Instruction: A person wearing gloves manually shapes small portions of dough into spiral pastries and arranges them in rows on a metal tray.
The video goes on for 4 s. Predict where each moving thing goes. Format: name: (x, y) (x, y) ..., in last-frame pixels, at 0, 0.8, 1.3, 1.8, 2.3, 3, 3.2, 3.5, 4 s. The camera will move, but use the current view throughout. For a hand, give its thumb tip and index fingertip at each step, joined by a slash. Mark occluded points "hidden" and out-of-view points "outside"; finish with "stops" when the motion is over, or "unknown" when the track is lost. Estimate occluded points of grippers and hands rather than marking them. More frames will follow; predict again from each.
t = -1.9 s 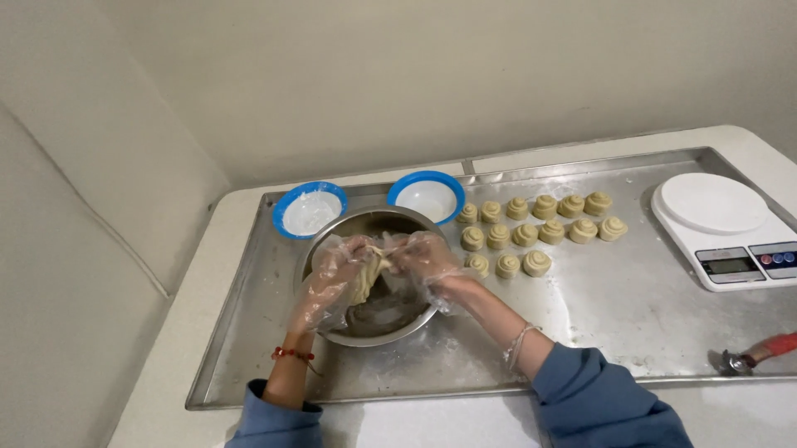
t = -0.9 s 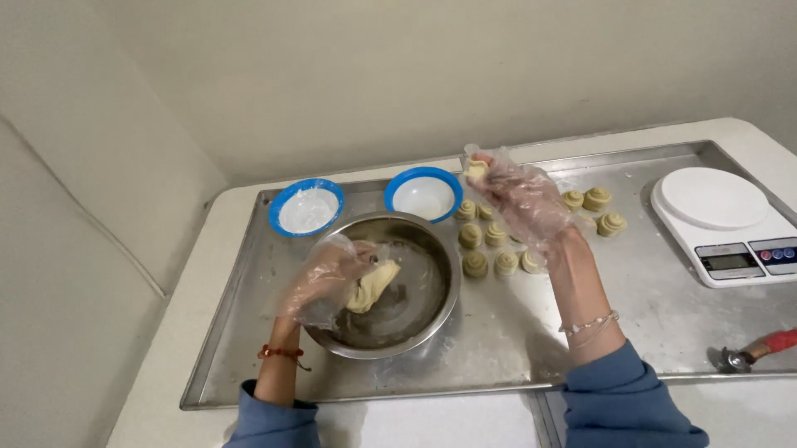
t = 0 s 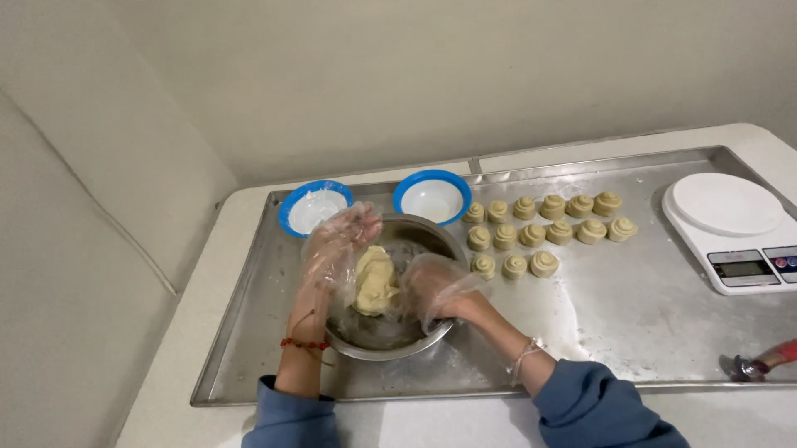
left hand: (355, 221)/(366, 206) (401, 288)/(399, 269) (362, 209)/(402, 227) (371, 219)/(380, 200) (348, 208)/(361, 211) (375, 274)/(385, 261) (372, 277)/(388, 266) (390, 288)/(385, 283) (397, 206)/(414, 205)
right hand: (401, 277)/(400, 277) (410, 270)/(406, 265) (408, 229)/(402, 199) (445, 221)/(444, 205) (409, 297)/(414, 283) (401, 262)/(401, 256) (401, 258)/(409, 265) (430, 217)/(426, 207) (402, 228)/(407, 212)

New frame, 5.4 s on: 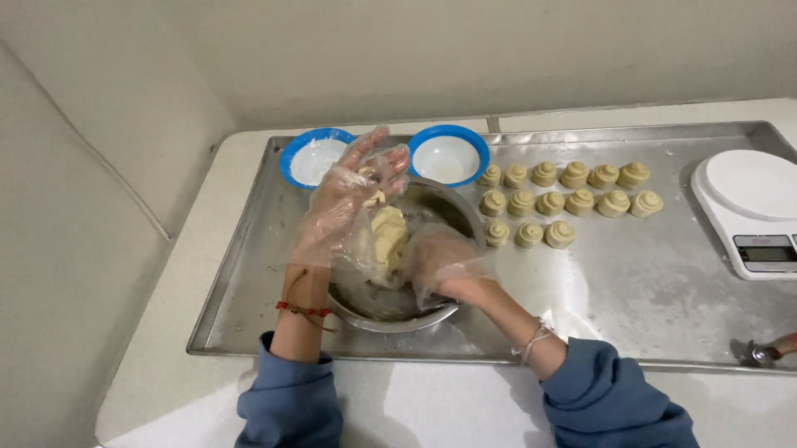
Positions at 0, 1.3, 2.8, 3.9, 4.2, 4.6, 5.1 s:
large lump of dough: (387, 240) (385, 248) (382, 262) stops
small dough portion: (372, 194) hidden (405, 207) (439, 225) (437, 212) (433, 190) (414, 167)
left hand: (382, 184)/(382, 130) (413, 241)/(410, 217) (405, 173)/(418, 157) (443, 189)/(444, 131) (350, 159)/(420, 128) (419, 174)/(440, 161) (442, 176)/(426, 151)
right hand: (392, 244)/(395, 249) (415, 213)/(406, 206) (534, 142)/(460, 92) (421, 185)/(407, 174) (451, 166)/(465, 209) (498, 130)/(434, 139) (477, 147)/(446, 125)

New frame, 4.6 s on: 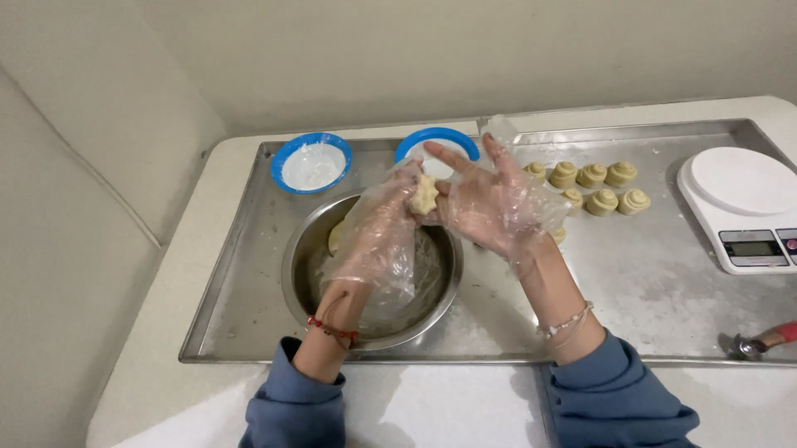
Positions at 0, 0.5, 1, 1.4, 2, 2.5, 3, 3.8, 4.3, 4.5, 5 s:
small dough portion: (423, 194) (404, 171) (428, 183) (434, 200) (428, 186) (416, 174) (423, 171) (429, 189) (439, 186) (434, 185) (414, 176)
left hand: (409, 178)/(429, 165) (431, 179)/(415, 155) (397, 228)/(400, 203) (428, 195)/(424, 181) (414, 180)/(429, 187) (411, 181)/(398, 170) (398, 173)/(388, 165) (415, 185)/(406, 174) (420, 191)/(413, 189) (417, 204)/(422, 189) (405, 178)/(401, 172)
right hand: (485, 133)/(423, 143) (465, 151)/(434, 129) (417, 184)/(414, 163) (445, 185)/(437, 176) (432, 170)/(439, 161) (435, 181)/(434, 157) (459, 169)/(462, 168) (445, 182)/(446, 167) (460, 175)/(460, 160) (446, 166)/(459, 152) (443, 163)/(435, 155)

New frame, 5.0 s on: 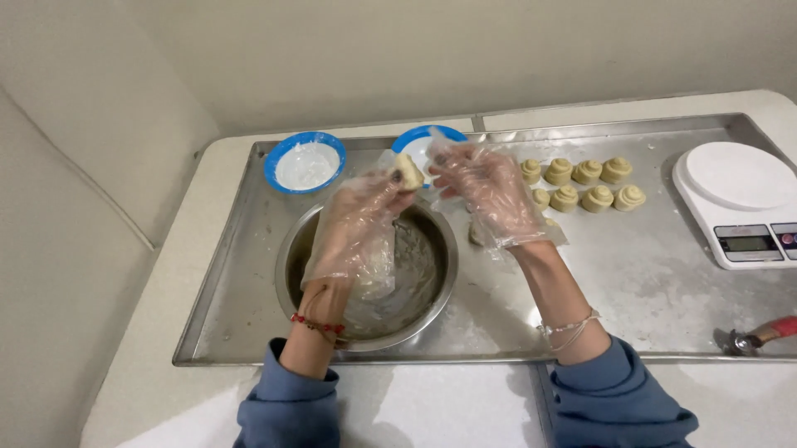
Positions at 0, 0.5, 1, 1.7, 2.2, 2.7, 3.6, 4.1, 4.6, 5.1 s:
large lump of dough: (367, 264) (367, 264) (367, 264) (358, 250) (360, 248) (362, 245) (378, 257) stops
small dough portion: (407, 172) (422, 188) (354, 146) (373, 161) (368, 159) (363, 159) (408, 180) (411, 185) (409, 182) (413, 195)
left hand: (397, 174)/(394, 169) (416, 189)/(407, 178) (347, 159)/(344, 150) (363, 169)/(360, 160) (362, 168)/(356, 161) (359, 169)/(353, 163) (384, 176)/(405, 180) (404, 188)/(399, 176) (414, 202)/(408, 182) (402, 195)/(403, 173)
right hand: (435, 159)/(427, 151) (422, 174)/(425, 167) (385, 229)/(389, 212) (371, 282)/(376, 271) (358, 263)/(370, 272) (373, 239)/(365, 238) (413, 168)/(421, 168) (414, 182)/(416, 169) (416, 186)/(410, 178) (419, 200)/(417, 166)

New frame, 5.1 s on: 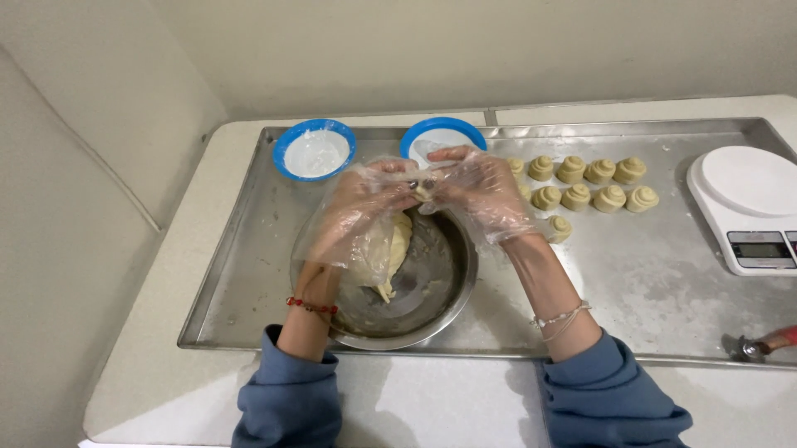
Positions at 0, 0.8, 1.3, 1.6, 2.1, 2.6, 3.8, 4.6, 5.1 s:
small dough portion: (423, 188) (378, 142) (382, 143) (380, 144) (378, 143) (377, 144) (431, 178) (432, 179) (414, 165)
left hand: (413, 187)/(414, 165) (367, 147)/(353, 137) (369, 150)/(358, 136) (368, 149)/(357, 136) (368, 152)/(354, 139) (364, 153)/(351, 139) (416, 167)/(425, 154) (431, 181)/(419, 161) (403, 184)/(431, 160)
right hand: (430, 193)/(429, 159) (370, 269)/(383, 261) (384, 279)/(387, 269) (377, 274)/(385, 268) (392, 264)/(409, 273) (380, 245)/(391, 262) (439, 175)/(445, 141) (439, 168)/(437, 159) (431, 176)/(433, 147)

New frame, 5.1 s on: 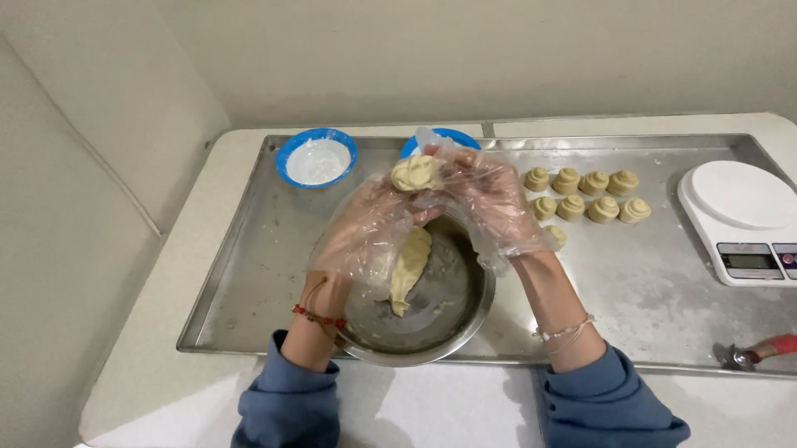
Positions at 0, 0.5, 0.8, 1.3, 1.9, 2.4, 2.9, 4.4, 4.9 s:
large lump of dough: (401, 261) (401, 261) (401, 261) (401, 261) (380, 259) (379, 259) (381, 255) (395, 269) (395, 269)
small dough portion: (416, 173) (417, 164) (403, 170) (370, 171) (375, 180) (379, 187) (374, 190) (412, 207) (403, 189)
left hand: (406, 191)/(433, 169) (385, 159)/(422, 156) (391, 178)/(408, 154) (368, 163)/(360, 153) (326, 142)/(343, 166) (341, 149)/(384, 157) (358, 162)/(378, 167) (415, 186)/(419, 179) (407, 185)/(415, 155)
right hand: (432, 183)/(435, 156) (462, 156)/(453, 142) (485, 138)/(452, 132) (471, 235)/(474, 230) (403, 249)/(416, 246) (390, 286)/(398, 284) (399, 266)/(408, 256) (446, 197)/(430, 179) (473, 242)/(482, 238)

